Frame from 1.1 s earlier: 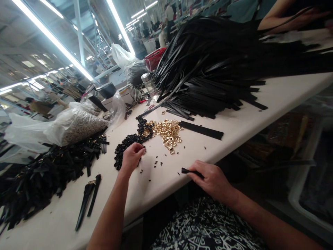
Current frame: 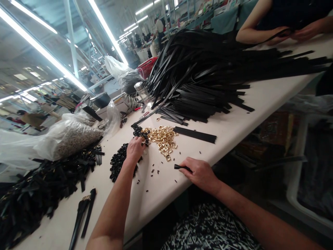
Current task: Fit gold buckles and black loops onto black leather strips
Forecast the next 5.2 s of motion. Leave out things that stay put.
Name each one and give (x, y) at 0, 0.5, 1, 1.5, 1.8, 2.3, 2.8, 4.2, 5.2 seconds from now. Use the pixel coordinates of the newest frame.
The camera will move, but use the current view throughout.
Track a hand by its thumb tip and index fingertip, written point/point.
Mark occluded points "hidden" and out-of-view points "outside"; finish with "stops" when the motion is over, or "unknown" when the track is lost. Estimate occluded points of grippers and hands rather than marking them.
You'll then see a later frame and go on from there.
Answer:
black leather strip: (185, 168) (185, 167) (177, 180) (179, 194) (181, 190) (186, 175) (188, 174) (186, 175) (187, 181)
small black loop: (143, 142) (156, 159) (167, 179) (173, 194) (178, 186) (184, 175) (185, 173) hidden hidden
gold buckle: hidden hidden hidden hidden hidden hidden (165, 157) (175, 166) (183, 178)
left hand: (144, 145)/(146, 143) (157, 159)/(159, 160) (169, 181)/(166, 177) (174, 195)/(171, 191) (178, 190)/(177, 187) (169, 163)/(167, 161) (168, 160)/(168, 155) (174, 167)/(172, 164) (183, 177)/(178, 175)
right hand: (180, 168)/(181, 169) (179, 168)/(179, 169) (173, 180)/(175, 181) (173, 199)/(170, 182) (174, 195)/(172, 184) (187, 177)/(189, 182) (188, 177)/(190, 182) (184, 177)/(178, 176) (180, 185)/(187, 187)

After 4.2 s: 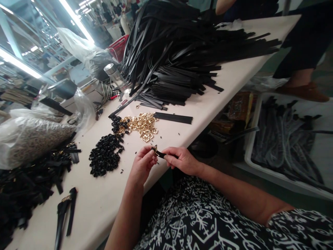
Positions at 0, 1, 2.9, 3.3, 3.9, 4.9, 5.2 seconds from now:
black leather strip: (166, 156) (167, 161) (156, 159) (167, 164) (165, 172) (155, 168) (154, 170)
gold buckle: (155, 149) (163, 158) (159, 159) (164, 165) (163, 171) (151, 171) (152, 170)
left hand: (154, 150)/(153, 148) (163, 157)/(159, 157) unknown
right hand: (164, 158)/(159, 158) (161, 165)/(167, 166) (156, 165)/(158, 163) (166, 169)/(166, 168) (166, 170)/(169, 174) (153, 172)/(150, 163) (151, 173)/(144, 172)

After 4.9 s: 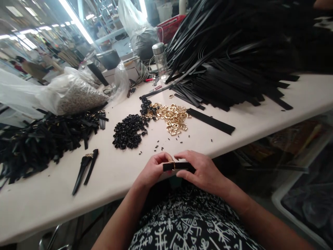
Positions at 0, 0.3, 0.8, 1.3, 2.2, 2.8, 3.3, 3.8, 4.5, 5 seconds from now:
black leather strip: (180, 166) (177, 167) (177, 165) (177, 159) (177, 132) (172, 137) (162, 140) (159, 145) (158, 149) (161, 147)
gold buckle: (174, 166) (176, 166) (177, 164) (175, 161) (176, 154) (173, 157) hidden hidden hidden (168, 167)
small black loop: hidden hidden hidden hidden hidden (131, 146) (159, 152) (163, 160) (165, 166) hidden
left hand: (174, 165)/(170, 165) (176, 169)/(173, 165) (176, 169)/(174, 161) (173, 161)/(168, 161) (153, 156)/(153, 157) (133, 147)/(132, 148) (159, 153)/(156, 157) (162, 163)/(160, 156) (166, 169)/(164, 164) (165, 164)/(165, 160)
right hand: (177, 169)/(175, 158) (175, 169)/(167, 164) (176, 167)/(171, 159) (173, 168)/(171, 155) (177, 151)/(172, 153) (173, 153)/(174, 160) (164, 156)/(167, 164) (167, 164)/(173, 172) (170, 168)/(167, 173) (168, 164)/(172, 170)

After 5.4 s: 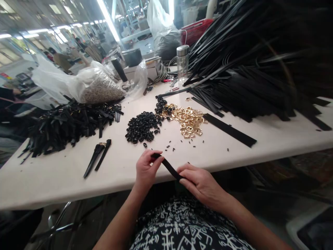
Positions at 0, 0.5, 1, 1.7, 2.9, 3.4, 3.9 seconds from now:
black leather strip: (168, 166) (168, 165) (174, 163) (173, 175) (180, 186) (174, 174) (170, 164)
small black loop: hidden hidden (140, 139) (162, 149) (177, 180) (164, 163) (177, 174)
left hand: (163, 157)/(162, 153) (169, 168)/(171, 167) (141, 141)/(141, 142) (161, 150)/(160, 144) (176, 179)/(178, 176) (162, 160)/(162, 158) (175, 171)/(178, 168)
right hand: (181, 180)/(180, 184) (176, 178)/(173, 182) (179, 172)/(177, 175) (171, 181)/(169, 190) (179, 193)/(182, 199) (187, 182)/(188, 188) (181, 178)/(182, 186)

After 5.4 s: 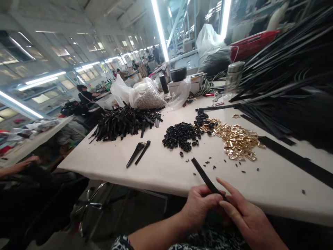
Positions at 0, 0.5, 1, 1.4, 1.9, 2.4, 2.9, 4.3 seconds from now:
black leather strip: (206, 178) (143, 153) stops
black leather strip: (296, 161) (296, 161) (295, 159) (294, 153) (243, 197) (243, 206) (250, 211) (249, 200)
left hand: (223, 197)/(224, 194) (148, 147)/(148, 146) unknown
right hand: (222, 199)/(215, 180) (262, 182)/(254, 172) (292, 164)/(299, 159) (306, 162)/(299, 162) (258, 208)/(253, 214) (238, 212)/(232, 198) (239, 209)/(238, 206) (240, 198)/(238, 197)

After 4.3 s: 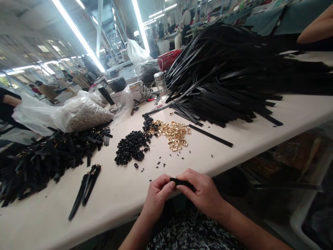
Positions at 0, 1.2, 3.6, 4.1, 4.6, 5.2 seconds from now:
black leather strip: (182, 183) (192, 167) hidden (173, 210) (181, 207) (183, 196)
small black loop: hidden (159, 147) hidden hidden (177, 204) (180, 196)
left hand: (175, 182)/(177, 188) (159, 146)/(157, 149) unknown
right hand: (178, 184)/(178, 183) (185, 167)/(185, 168) unknown

